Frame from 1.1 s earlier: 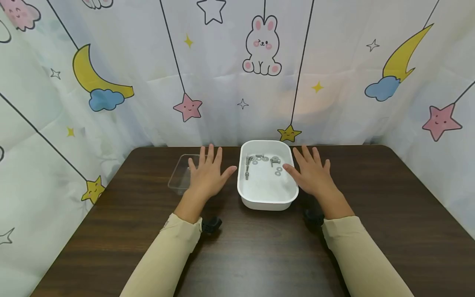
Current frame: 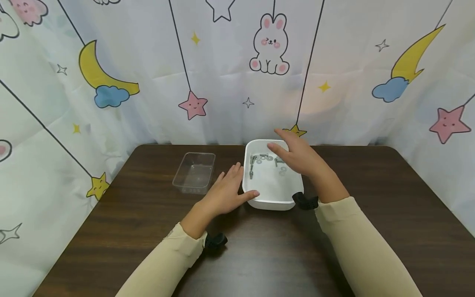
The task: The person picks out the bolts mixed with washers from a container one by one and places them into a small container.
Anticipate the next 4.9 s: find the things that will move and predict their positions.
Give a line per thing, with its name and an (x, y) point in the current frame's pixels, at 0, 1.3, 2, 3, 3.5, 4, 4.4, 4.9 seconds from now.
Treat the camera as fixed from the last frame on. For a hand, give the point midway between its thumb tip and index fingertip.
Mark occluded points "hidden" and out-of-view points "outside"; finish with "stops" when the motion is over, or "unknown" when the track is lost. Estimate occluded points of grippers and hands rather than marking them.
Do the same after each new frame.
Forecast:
silver hex bolt: (251, 175) hidden hidden hidden hidden (248, 150) (217, 152) (196, 173)
left hand: (254, 179) (255, 186) (255, 186) (220, 174) (189, 171) (185, 175) stops
right hand: (273, 138) (252, 178) (254, 173) (253, 162) (257, 164) (246, 152) (217, 151) (197, 173)

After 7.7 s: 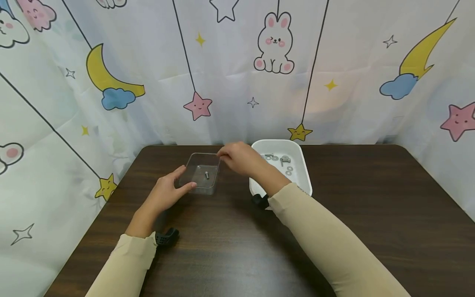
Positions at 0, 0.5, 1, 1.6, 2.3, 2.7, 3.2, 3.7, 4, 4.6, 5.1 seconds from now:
silver hex bolt: (257, 167) (257, 167) (257, 167) hidden hidden hidden (255, 164) (254, 159) (259, 153) (254, 154) (231, 159)
left hand: (191, 175) (214, 171) (253, 184) unknown
right hand: (220, 158) (254, 143) (259, 154) (258, 168) (260, 172) (259, 170) (258, 167) (256, 163) (260, 155) (253, 155) (231, 163)

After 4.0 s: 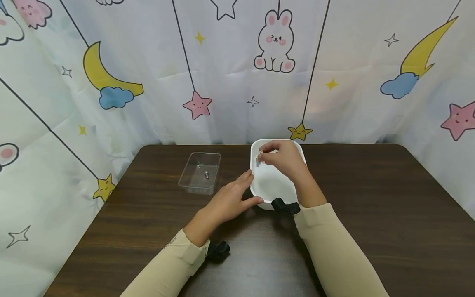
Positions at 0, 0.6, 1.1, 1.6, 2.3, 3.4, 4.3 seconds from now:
silver hex bolt: (260, 153) (254, 154) (232, 160) (203, 175) (201, 183) hidden hidden
left hand: (260, 187) (227, 173) (190, 175) stops
right hand: (260, 155) (254, 155) (231, 163) (204, 176) (202, 184) stops

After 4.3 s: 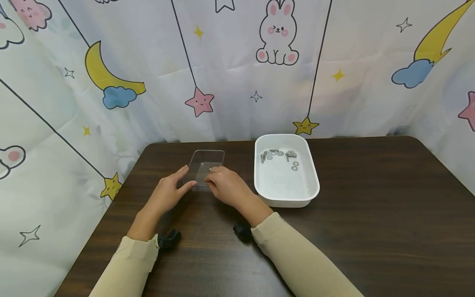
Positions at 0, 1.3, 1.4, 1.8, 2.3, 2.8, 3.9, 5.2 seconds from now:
left hand: (192, 175) (238, 176) (248, 177) (267, 184) stops
right hand: (207, 183) (292, 162) (293, 162) (294, 162) (291, 162) (289, 162) (291, 167) (287, 166)

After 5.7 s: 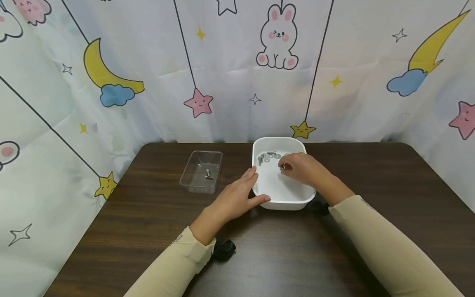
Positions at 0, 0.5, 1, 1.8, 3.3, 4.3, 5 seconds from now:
silver hex bolt: (282, 168) (279, 172) (266, 172) (266, 172) (209, 180) hidden hidden
small clear plastic container: (202, 171) (202, 171) (202, 171) (202, 171) (210, 172) (214, 172) (214, 173)
left hand: (265, 186) (265, 186) (264, 186) (205, 172) (197, 181) (201, 179) (202, 179)
right hand: (283, 172) (277, 176) (267, 176) (267, 177) (210, 182) (215, 187) (215, 187)

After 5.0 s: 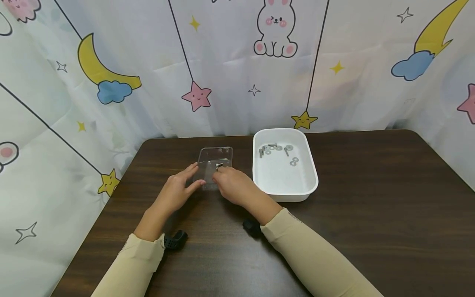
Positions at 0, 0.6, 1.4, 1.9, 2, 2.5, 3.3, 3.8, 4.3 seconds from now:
left hand: (202, 174) (202, 173) (261, 178) unknown
right hand: (216, 182) (232, 170) (284, 160) (287, 155) (287, 155) (288, 160) (289, 163) (285, 157) (284, 158)

